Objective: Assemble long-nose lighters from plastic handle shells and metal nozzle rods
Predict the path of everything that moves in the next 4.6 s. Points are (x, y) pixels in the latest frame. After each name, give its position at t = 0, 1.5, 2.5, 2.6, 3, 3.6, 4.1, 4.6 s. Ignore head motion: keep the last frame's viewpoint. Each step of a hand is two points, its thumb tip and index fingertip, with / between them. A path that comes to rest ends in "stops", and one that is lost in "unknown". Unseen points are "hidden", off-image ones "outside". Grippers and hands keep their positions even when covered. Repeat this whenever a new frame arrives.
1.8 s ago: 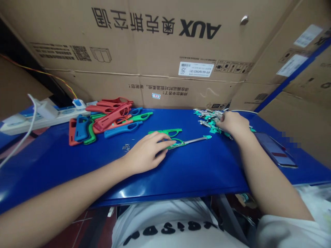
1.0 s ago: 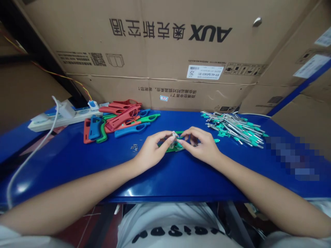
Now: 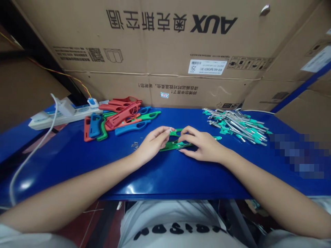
small silver igniter with wire: (172, 130) (173, 141) (173, 141) (173, 142) (174, 142) (174, 142) stops
left hand: (175, 130)/(174, 134) (179, 145)/(176, 142) stops
right hand: (182, 150)/(179, 143) (183, 142)/(180, 142) (181, 142)/(181, 143) (180, 142)/(181, 143) (180, 143)/(181, 144) (181, 140)/(183, 142) stops

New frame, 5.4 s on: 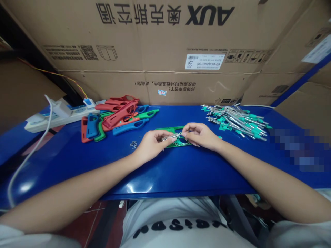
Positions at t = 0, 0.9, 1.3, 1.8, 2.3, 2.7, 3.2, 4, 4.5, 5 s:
small silver igniter with wire: (174, 137) (169, 142) (171, 143) (174, 143) (175, 143) (175, 143) (175, 143) hidden hidden hidden
left hand: (178, 139)/(176, 138) (171, 145)/(170, 142) (172, 145)/(172, 144) (174, 146)/(175, 145) (174, 146)/(175, 146) (174, 145)/(175, 145) (174, 145)/(175, 146) (171, 146)/(172, 147) (176, 149)/(182, 144) (173, 147)/(182, 145)
right hand: (180, 135)/(183, 135) (184, 127)/(184, 128) (185, 127)/(184, 127) (178, 139)/(179, 129) (177, 140)/(178, 130) (177, 141)/(178, 130) (178, 142)/(177, 131) (189, 141)/(188, 143) (189, 141)/(187, 141) (193, 140)/(191, 144)

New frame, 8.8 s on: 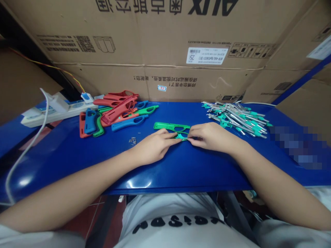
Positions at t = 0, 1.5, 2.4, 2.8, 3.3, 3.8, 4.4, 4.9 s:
left hand: (171, 144)/(183, 141) (171, 144)/(183, 141) (174, 143)/(179, 137) (173, 141)/(174, 140) (172, 141)/(172, 140) (172, 142)/(170, 143) (171, 141)/(169, 142) (174, 145)/(180, 140)
right hand: (190, 140)/(190, 142) (190, 138)/(192, 141) (189, 137)/(188, 140) (190, 137)/(188, 139) (190, 137)/(189, 138) (190, 138)/(186, 138) (192, 135)/(188, 134) (193, 137)/(189, 138)

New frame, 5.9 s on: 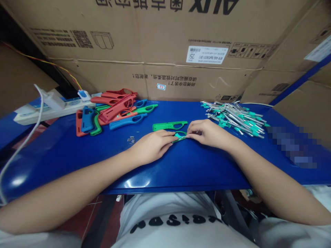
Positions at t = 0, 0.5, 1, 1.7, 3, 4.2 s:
green handle cover shell: (170, 126) (170, 126) (170, 126) (170, 126) (175, 122) (173, 136)
left hand: (172, 144)/(180, 140) (172, 144)/(180, 141) (172, 144)/(180, 141) (169, 143)/(179, 139) (169, 136)/(177, 128) (168, 142)/(170, 138)
right hand: (187, 135)/(188, 139) (186, 135)/(187, 137) (187, 136)/(186, 138) (184, 136)/(184, 139) (187, 123)/(189, 123) (183, 140)/(178, 133)

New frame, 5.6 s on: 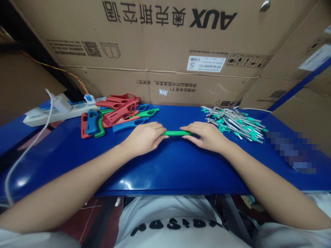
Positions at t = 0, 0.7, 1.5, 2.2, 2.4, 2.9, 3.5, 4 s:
green handle shell with inner mechanism: (174, 134) (171, 137) (175, 135) (168, 128) (170, 129) (172, 137) (172, 140) (173, 143)
green handle cover shell: (174, 132) (170, 135) (175, 133) (168, 126) (170, 127) (172, 135) (172, 138) (173, 141)
left hand: (167, 136)/(166, 133) (171, 127)/(168, 143) (172, 139)/(174, 131) (166, 132)/(166, 126) (167, 133)/(168, 128) (171, 139)/(173, 137) (174, 142)/(174, 143) (173, 147)/(174, 143)
right hand: (184, 137)/(180, 132) (184, 137)/(178, 128) (188, 134)/(188, 133) (201, 121)/(201, 121) (195, 125)/(194, 124) (186, 136)/(183, 135) (187, 139)/(184, 138) (185, 143)/(183, 143)

